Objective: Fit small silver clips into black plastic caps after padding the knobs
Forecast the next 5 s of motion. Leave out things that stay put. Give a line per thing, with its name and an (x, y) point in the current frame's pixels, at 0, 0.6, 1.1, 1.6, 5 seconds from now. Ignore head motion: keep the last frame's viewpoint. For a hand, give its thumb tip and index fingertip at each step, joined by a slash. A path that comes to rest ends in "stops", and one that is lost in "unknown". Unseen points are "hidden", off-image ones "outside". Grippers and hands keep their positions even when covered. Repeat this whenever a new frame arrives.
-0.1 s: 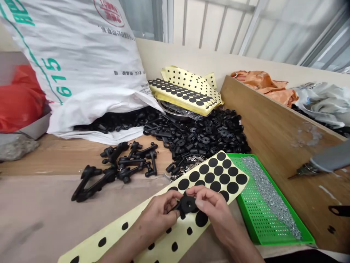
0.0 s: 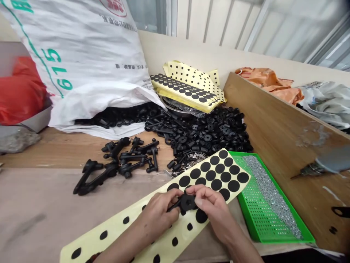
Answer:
left hand: (175, 210)/(185, 203) (178, 202)/(186, 195) (176, 198)/(185, 194) (183, 199)/(186, 196) unknown
right hand: (195, 200)/(199, 206) (193, 200)/(196, 205) (192, 200)/(196, 206) (192, 200)/(195, 206) (184, 196)/(178, 198)

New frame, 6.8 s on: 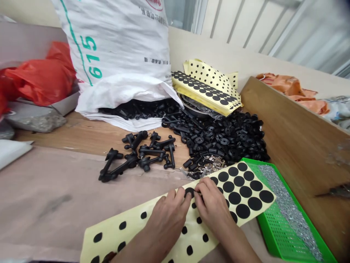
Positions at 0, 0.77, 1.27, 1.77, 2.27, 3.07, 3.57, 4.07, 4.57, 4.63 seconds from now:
black plastic crank knob: (120, 169) (120, 169) (134, 180) (152, 194) (193, 207) (191, 214) (189, 216) (188, 214) stops
black round adhesive pad: (189, 192) (189, 194) (189, 201) (204, 198) (206, 205) (204, 208) stops
left hand: (175, 207)/(187, 198) (174, 209)/(186, 200) (141, 175)/(144, 164) (159, 184)/(156, 170) (204, 218)/(204, 195) (199, 214)/(205, 198) (193, 200)/(201, 197) (197, 198)/(199, 197) (199, 201)/(202, 198) (199, 202)/(202, 198)
right hand: (199, 191)/(196, 196) (196, 197)/(196, 205) (198, 201)/(199, 207) (210, 198)/(212, 202) (212, 206)/(215, 210) (210, 210)/(213, 212) (209, 207)/(212, 211) stops

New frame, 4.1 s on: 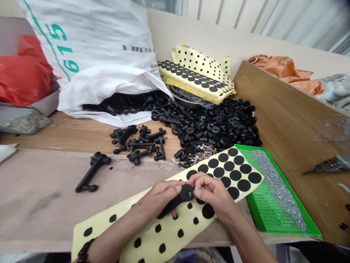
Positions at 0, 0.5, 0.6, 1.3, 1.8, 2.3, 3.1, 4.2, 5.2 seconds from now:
black plastic crank knob: (176, 201) (177, 200) (177, 200) (174, 198) (149, 245) hidden hidden hidden hidden
black plastic crank knob: (91, 172) (91, 172) (91, 172) (91, 172) (91, 172) (91, 172) (91, 172) (93, 163) (188, 202)
black round adhesive pad: (187, 193) (187, 192) (187, 192) (182, 196) (158, 242) hidden hidden hidden hidden
left hand: (185, 185)/(189, 184) (186, 188)/(191, 185) (186, 188)/(191, 186) (182, 197)/(182, 189) unknown
right hand: (194, 192)/(198, 195) (195, 193)/(198, 194) (195, 193)/(198, 194) (201, 184)/(194, 189) (168, 241)/(153, 227) (210, 195)/(203, 195) (212, 195)/(205, 193) (209, 202)/(209, 210) (206, 199)/(208, 207)

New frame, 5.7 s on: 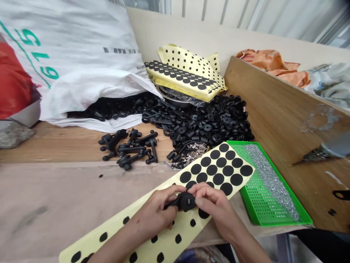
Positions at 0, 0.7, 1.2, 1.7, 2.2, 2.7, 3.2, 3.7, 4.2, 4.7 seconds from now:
long yellow sheet of black pads: (167, 209) (167, 209) (167, 209) (167, 209) (167, 209) (157, 208) (155, 210) stops
black plastic crank knob: (178, 203) (178, 203) (176, 204) (176, 210) (144, 243) hidden hidden hidden hidden hidden
black round adhesive pad: (187, 202) (187, 201) (184, 203) (183, 209) (153, 243) hidden hidden hidden hidden hidden
black round adhesive pad: (204, 212) (204, 212) (204, 212) (204, 212) (204, 212) (204, 212) (193, 209) (193, 212) (191, 226) (196, 218)
left hand: (176, 211)/(187, 190) (181, 205)/(188, 190) (186, 203)/(190, 195) (185, 209)/(186, 200) (171, 233)/(174, 224) unknown
right hand: (196, 199)/(197, 206) (194, 200)/(196, 208) (192, 205)/(194, 211) (203, 193)/(193, 190) (197, 216)/(184, 210) (204, 206)/(197, 204) (204, 211)/(197, 210) (203, 209)/(201, 218) (202, 221)/(203, 228) (205, 214)/(207, 222)

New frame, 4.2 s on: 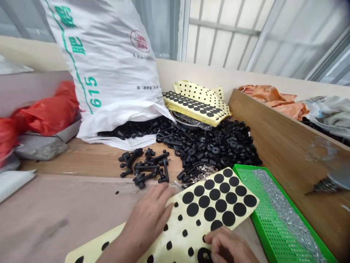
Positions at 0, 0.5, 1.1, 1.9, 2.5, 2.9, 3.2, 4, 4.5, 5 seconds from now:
black plastic crank knob: (166, 170) (166, 175) (180, 203) (192, 221) (192, 221) (191, 222) (191, 221) (190, 231) hidden hidden
black round adhesive pad: (205, 256) (217, 246) (220, 222) (206, 216) (205, 216) (204, 217) (207, 217) (207, 227) hidden hidden
left hand: (168, 202)/(176, 192) (159, 181)/(165, 180) (181, 208)/(186, 192) (189, 227)/(200, 209) (195, 222)/(199, 210) (198, 221)/(201, 212) (197, 221)/(199, 213) (197, 232)/(200, 218) unknown
right hand: (215, 253)/(217, 262) (218, 244)/(221, 254) (222, 225)/(224, 234) (211, 218)/(214, 226) (209, 219)/(212, 225) (208, 219)/(209, 226) (213, 216)/(207, 222) (205, 228)/(198, 219) (196, 252)/(189, 232) (201, 212)/(195, 210)

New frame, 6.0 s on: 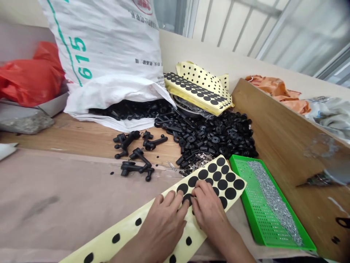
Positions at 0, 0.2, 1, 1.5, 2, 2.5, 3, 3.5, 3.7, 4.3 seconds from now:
black plastic crank knob: (143, 159) (143, 159) (143, 159) (143, 159) (143, 159) (143, 159) (145, 165) (172, 201) (177, 199) (184, 205)
black round adhesive pad: (188, 199) (188, 199) (186, 200) (186, 201) (186, 201) (187, 204) (190, 205) (195, 204) stops
left hand: (185, 217)/(187, 204) (186, 217)/(187, 203) (184, 215)/(187, 204) (186, 218)/(188, 203) (185, 219)/(187, 206) (179, 218)/(185, 207) (150, 158)/(146, 159) (161, 204)/(173, 190) (165, 204)/(179, 192) (182, 215)/(193, 196)
right hand: (196, 196)/(192, 200) (196, 196)/(192, 200) (195, 202)/(194, 209) (195, 204)/(195, 209) (195, 204)/(194, 211) (195, 207)/(192, 215) (200, 207)/(200, 211) (203, 203)/(205, 207) (203, 204)/(205, 210) (204, 207)/(205, 211)

